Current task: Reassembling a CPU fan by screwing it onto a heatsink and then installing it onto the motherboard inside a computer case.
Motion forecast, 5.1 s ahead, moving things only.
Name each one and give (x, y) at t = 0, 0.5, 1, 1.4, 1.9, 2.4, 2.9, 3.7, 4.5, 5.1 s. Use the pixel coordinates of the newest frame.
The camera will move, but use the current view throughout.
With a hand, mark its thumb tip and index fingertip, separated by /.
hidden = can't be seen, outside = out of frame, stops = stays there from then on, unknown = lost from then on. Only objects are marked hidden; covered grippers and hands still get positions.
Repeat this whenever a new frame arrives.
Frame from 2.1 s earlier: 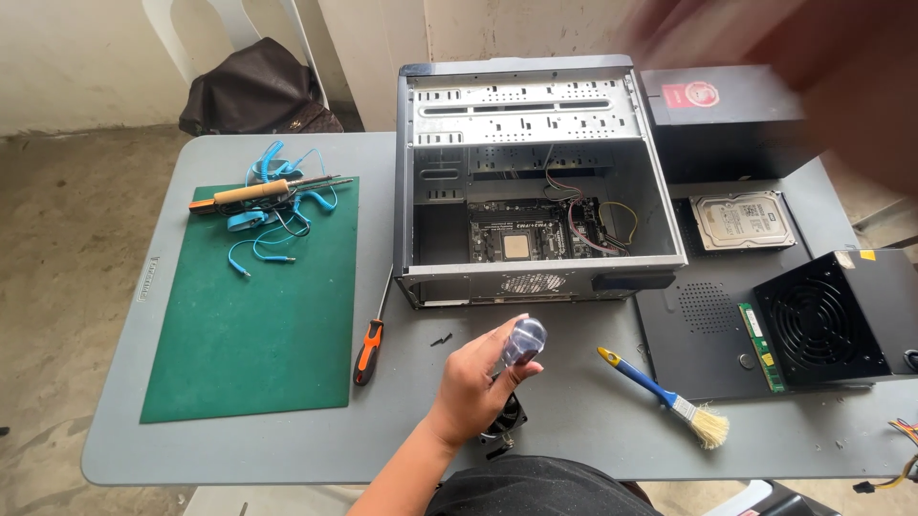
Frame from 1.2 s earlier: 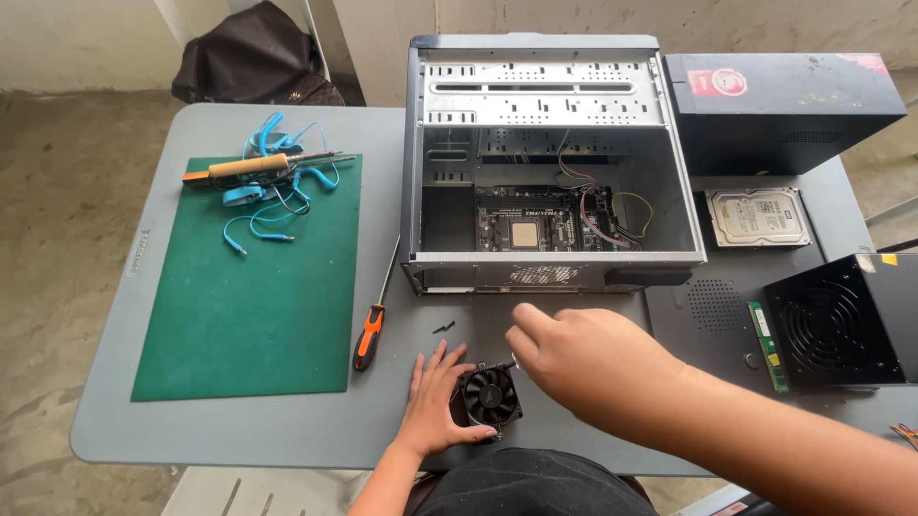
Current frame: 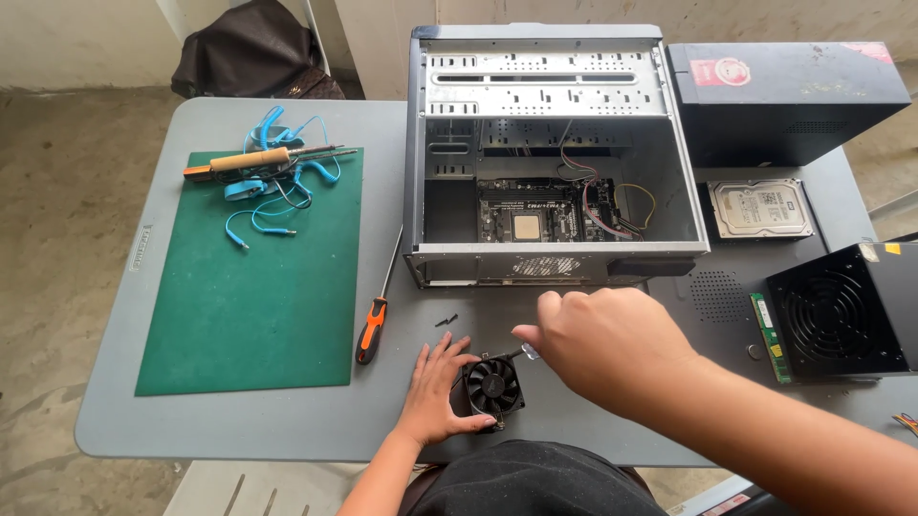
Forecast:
clear-handled screwdriver: (529, 351) (584, 312) (718, 360) (737, 390) (727, 386) (774, 425) (658, 399) (590, 414) (577, 408) (552, 419)
small black screw: (440, 324) (440, 324) (432, 326) (518, 395) (501, 451) (559, 494) (550, 462) (510, 477) hidden hidden
left hand: (494, 422)/(479, 364) (492, 422)/(479, 362) (439, 325)/(434, 323) (496, 379)/(506, 362) (502, 436)/(516, 422) (537, 471)/(551, 459) (508, 419)/(466, 347) (505, 420)/(467, 358) (507, 414)/(467, 359) (507, 413)/(466, 357)
right hand: (531, 341)/(575, 334) (609, 316)/(624, 274) (830, 358)/(802, 356) (882, 373)/(833, 364) (869, 357)/(826, 349) outside/(903, 381) (732, 377)/(718, 360) (616, 419)/(618, 373) (605, 441)/(593, 390) (558, 422)/(606, 417)

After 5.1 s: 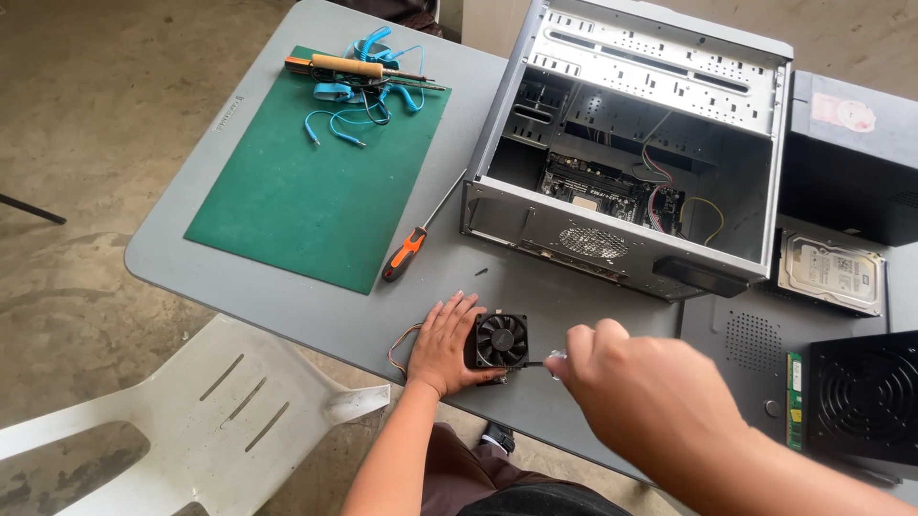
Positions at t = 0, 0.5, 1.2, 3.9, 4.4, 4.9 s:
clear-handled screwdriver: (555, 364) (555, 368) (559, 362) hidden hidden (735, 459)
small black screw: (480, 271) (480, 271) (480, 271) (486, 276) (536, 371) (505, 402)
left hand: (502, 372)/(482, 308) (502, 372)/(483, 309) (503, 378)/(484, 313) (489, 272)/(481, 277) (522, 397)/(528, 377) (497, 408)/(509, 397)
right hand: (559, 369)/(608, 379) (616, 399)/(588, 375) (586, 373)/(570, 334) unknown

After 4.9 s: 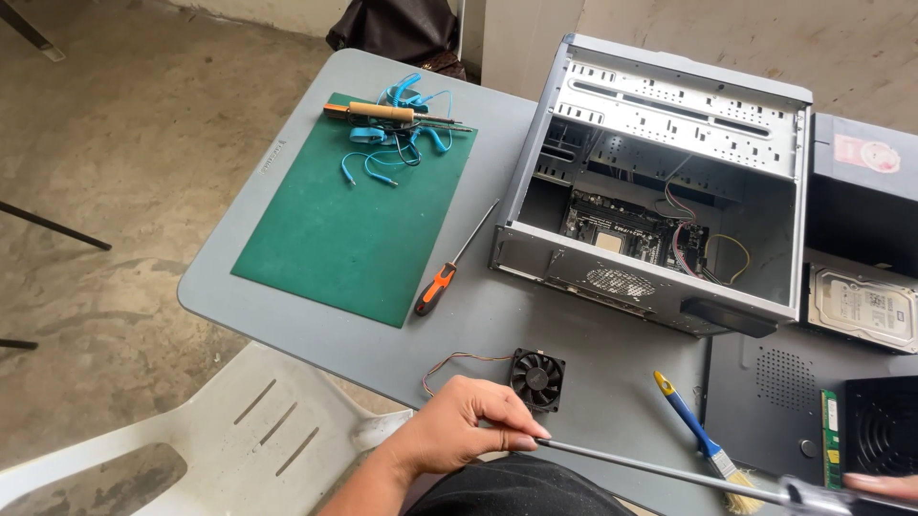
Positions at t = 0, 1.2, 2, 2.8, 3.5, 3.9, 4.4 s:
clear-handled screwdriver: (767, 496) (593, 391) (584, 398) (540, 396) (540, 395) (541, 401) (536, 402)
small black screw: (541, 440) (503, 388) (500, 393) hidden hidden hidden hidden
left hand: (534, 446)/(546, 436) (457, 411)/(460, 399) (452, 415)/(455, 403) (487, 410)/(489, 366) (530, 412)/(522, 345) stops
right hand: outside/(860, 423) (629, 402)/(644, 377) (614, 415)/(629, 386) (549, 403)/(592, 393) (556, 447)/(572, 374) (602, 473)/(563, 414) (561, 436)/(549, 378)

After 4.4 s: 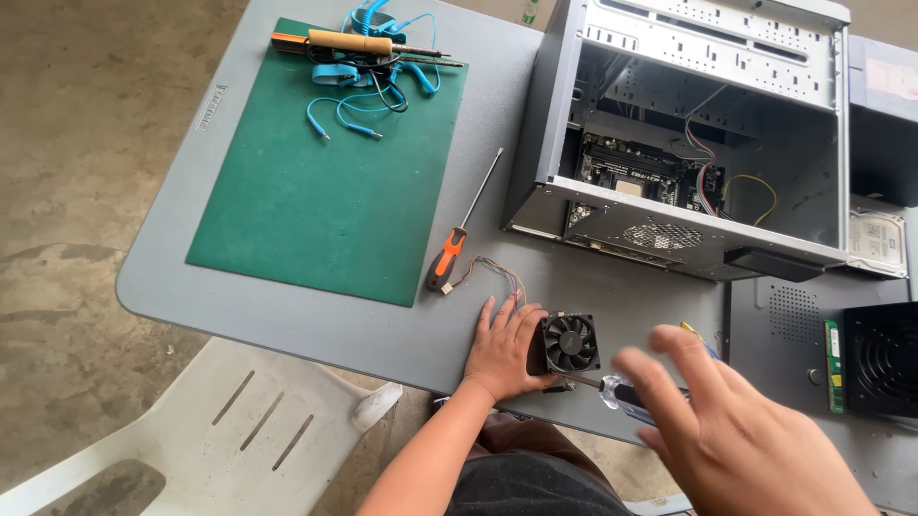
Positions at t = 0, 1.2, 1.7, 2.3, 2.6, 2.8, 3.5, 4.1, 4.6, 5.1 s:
black CPU fan with heatsink: (568, 344) (567, 345) (569, 346) (572, 354) (673, 393) (901, 414) outside (699, 141) (690, 143) (671, 157)
clear-handled screwdriver: (615, 391) (612, 384) (612, 393) (704, 383) (633, 384) (700, 411) hidden hidden hidden hidden
left hand: (562, 381)/(542, 314) (561, 378)/(544, 313) (562, 380)/(543, 315) (551, 382)/(535, 328) (608, 433)/(576, 327) (689, 424)/(690, 347) (745, 307)/(722, 232) (648, 94)/(643, 89) (642, 165)/(614, 156) (629, 170)/(611, 162)
right hand: (647, 426)/(634, 366) (687, 412)/(650, 391) (652, 427)/(646, 404) (729, 433)/(738, 405) (639, 427)/(667, 397) (714, 400)/(720, 349) (825, 190)/(863, 88) (656, 206)/(649, 145) (658, 213)/(658, 164) (665, 212)/(667, 212)

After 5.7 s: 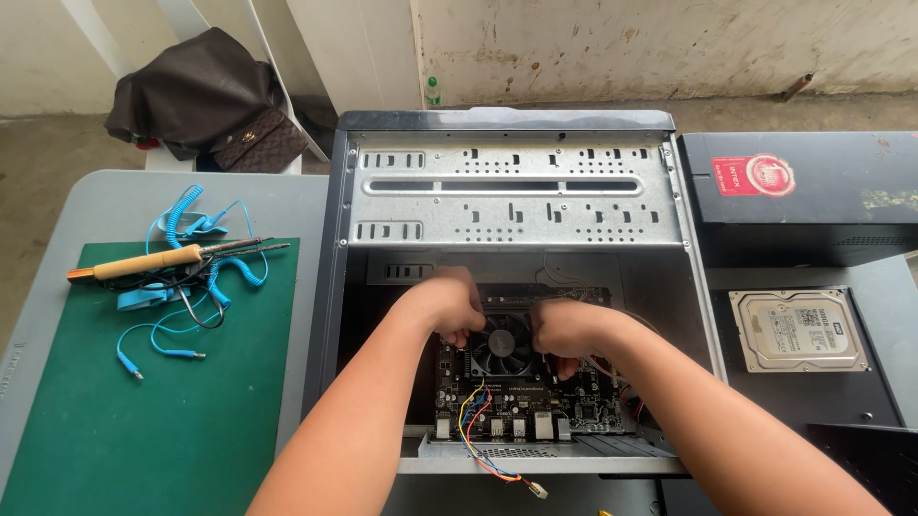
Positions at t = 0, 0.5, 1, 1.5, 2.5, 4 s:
left hand: (480, 326)/(477, 321) (474, 328)/(476, 318) (479, 340)/(480, 323) (464, 358)/(455, 347) (457, 368)/(449, 346) (465, 367)/(464, 344)
right hand: (543, 346)/(543, 356) (544, 356)/(547, 361) (547, 359)/(551, 364) (536, 368)/(540, 331) (508, 401)/(500, 322) (516, 395)/(501, 325)

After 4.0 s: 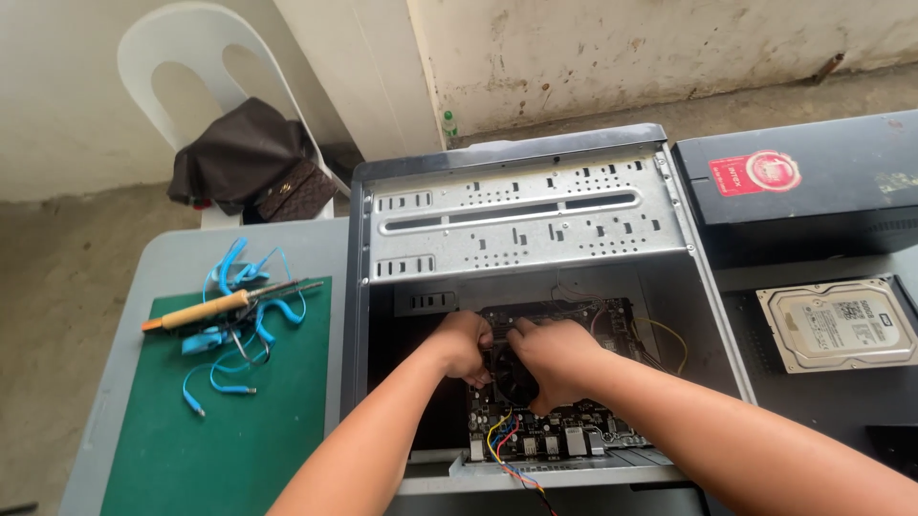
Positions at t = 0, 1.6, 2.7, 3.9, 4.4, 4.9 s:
left hand: (491, 384)/(487, 362) (526, 315)/(501, 325) (487, 319)/(495, 330) (540, 316)/(516, 319) (536, 313)/(512, 319) (531, 313)/(508, 323)
right hand: (540, 408)/(520, 341) (586, 447)/(603, 453) (549, 419)/(565, 422) (545, 410)/(496, 374) (541, 419)/(545, 426) (548, 420)/(539, 426)

